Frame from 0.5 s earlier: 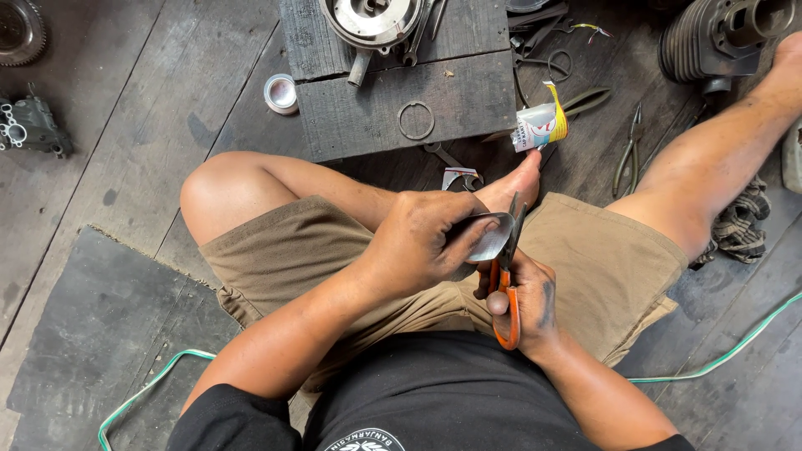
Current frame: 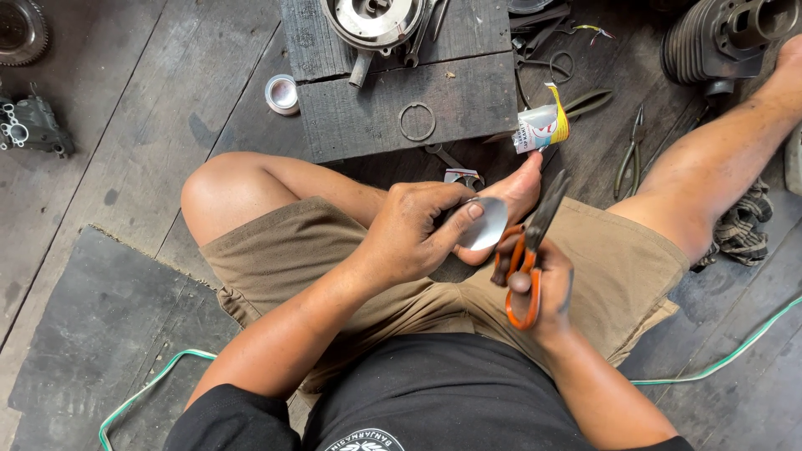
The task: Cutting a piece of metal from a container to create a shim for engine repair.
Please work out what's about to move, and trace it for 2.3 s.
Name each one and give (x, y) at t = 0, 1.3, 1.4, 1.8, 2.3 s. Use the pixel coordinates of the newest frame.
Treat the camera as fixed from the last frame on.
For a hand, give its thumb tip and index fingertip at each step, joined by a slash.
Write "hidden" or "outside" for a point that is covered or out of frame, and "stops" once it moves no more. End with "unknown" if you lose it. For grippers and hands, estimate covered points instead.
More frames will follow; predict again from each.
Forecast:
orange-handled scissors: (529, 251) (523, 180) (522, 180) (520, 185) (484, 239)
round silver sheet metal piece: (485, 223) (468, 202) (468, 199) (468, 196) (439, 175)
left hand: (475, 203)/(479, 213) (449, 184)/(458, 193) (451, 185)/(457, 192) (455, 201)/(455, 195) (430, 178)/(433, 172)
right hand: (516, 289)/(499, 247) (482, 204)/(496, 186) (481, 206)/(499, 189) (471, 199)/(494, 189) (492, 257)/(464, 248)

